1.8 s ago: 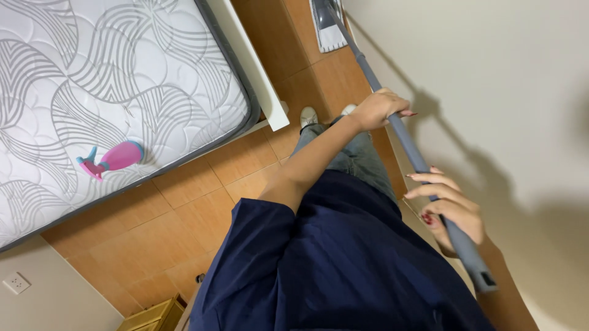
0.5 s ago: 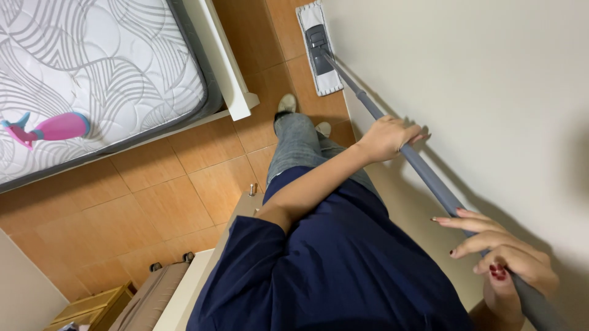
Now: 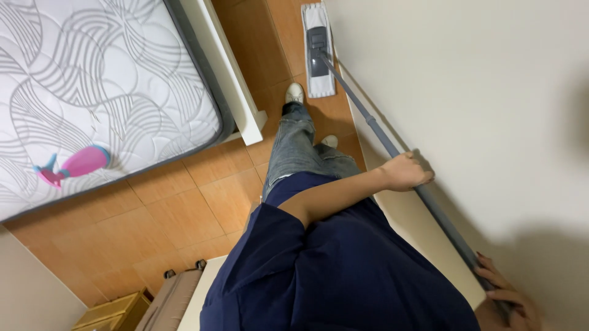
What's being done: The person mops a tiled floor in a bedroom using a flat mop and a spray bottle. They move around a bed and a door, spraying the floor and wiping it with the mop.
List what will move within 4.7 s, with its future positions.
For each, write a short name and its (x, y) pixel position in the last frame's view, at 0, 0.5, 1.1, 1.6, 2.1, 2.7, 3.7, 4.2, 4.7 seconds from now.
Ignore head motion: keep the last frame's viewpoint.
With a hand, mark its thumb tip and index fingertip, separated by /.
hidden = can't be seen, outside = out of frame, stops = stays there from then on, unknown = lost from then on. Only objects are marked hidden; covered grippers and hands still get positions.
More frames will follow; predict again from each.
flat mop with grey handle: (372, 121) outside (269, 4) (340, 163) (340, 178) (236, 123) (251, 210) (223, 187) (213, 198)
left hand: (421, 181)/(423, 178) (308, 46)/(312, 42) (309, 62)/(311, 54) (379, 208)/(360, 199) (367, 227)/(368, 225) (254, 144)/(259, 145) (281, 207)/(272, 202) (254, 182)/(248, 175) (216, 194)/(222, 192)
right hand: (505, 300)/(484, 290) (340, 116)/(342, 112) (316, 148)/(326, 156) (400, 328)/outside outside (255, 249)/(256, 255) outside/(264, 330) (214, 297)/(209, 299) (134, 303)/(139, 309)

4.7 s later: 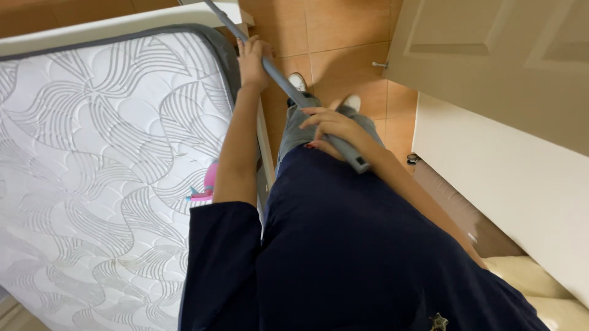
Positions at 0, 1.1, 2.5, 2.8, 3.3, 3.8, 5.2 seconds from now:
flat mop with grey handle: (226, 20) (361, 127) (389, 212) (344, 218) (384, 228) (376, 224) (376, 137)
left hand: (271, 58)/(269, 49) (396, 146)/(397, 146) (428, 203)/(427, 202) (384, 197)/(381, 198) (432, 227)/(423, 226) (419, 225)/(425, 218) (393, 180)/(397, 180)
right hand: (312, 146)/(320, 144) (486, 250)/(467, 250) outside (464, 309)/(463, 311) outside outside (452, 281)/(450, 262)

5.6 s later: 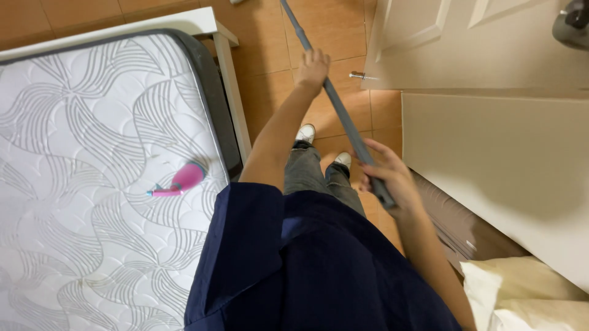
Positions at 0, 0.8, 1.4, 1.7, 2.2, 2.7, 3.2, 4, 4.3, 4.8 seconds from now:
flat mop with grey handle: (301, 35) (362, 131) (330, 18) (345, 35) (365, 46) (362, 13) (362, 69) (330, 58) (331, 135) (353, 195)
left hand: (320, 70)/(323, 55) (395, 213)/(399, 210) (346, 91)/(353, 86) (356, 117)/(361, 117) (377, 131)/(381, 135) (363, 100)/(373, 97) (375, 155)/(383, 152) (340, 122)/(349, 121) (357, 191)/(368, 185) (372, 258)/(377, 256)
right hand: (366, 168)/(365, 141) (451, 311)/(434, 292) (372, 149)/(363, 137) (393, 180)/(383, 166) (418, 195)/(408, 188) (391, 157)/(382, 144) (424, 230)/(406, 219) (357, 191)/(350, 173) (394, 270)/(382, 256) (416, 312)/(407, 308)

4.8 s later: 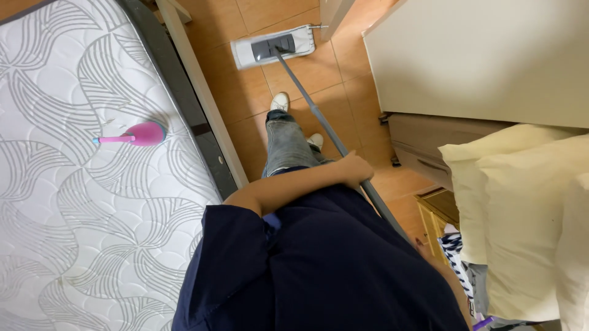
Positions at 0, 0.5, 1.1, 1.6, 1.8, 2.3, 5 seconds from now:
flat mop with grey handle: (315, 109) (286, 14) (303, 38) outside outside (269, 109) (305, 117)
left hand: (355, 185)/(361, 182) (323, 87)/(332, 86) (344, 120)/(353, 121) (302, 37)/(307, 35) (304, 58)/(310, 58) (326, 166)/(325, 152) (353, 115)/(352, 108)
right hand: (399, 202)/(388, 200) (357, 128)/(348, 121) (382, 161)/(365, 147) (319, 72)/(313, 60) (324, 100)/(319, 87) (381, 215)/(370, 198) unknown

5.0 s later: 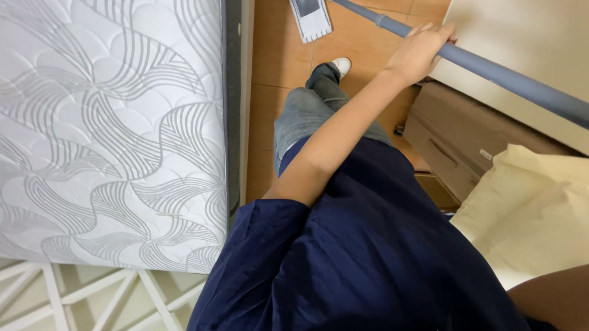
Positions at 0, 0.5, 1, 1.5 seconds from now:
flat mop with grey handle: (384, 21) (306, 82) (322, 93) (290, 150)
left hand: (440, 52)/(449, 42) (352, 94)/(355, 85) (382, 84)/(383, 84) (338, 132)/(335, 132)

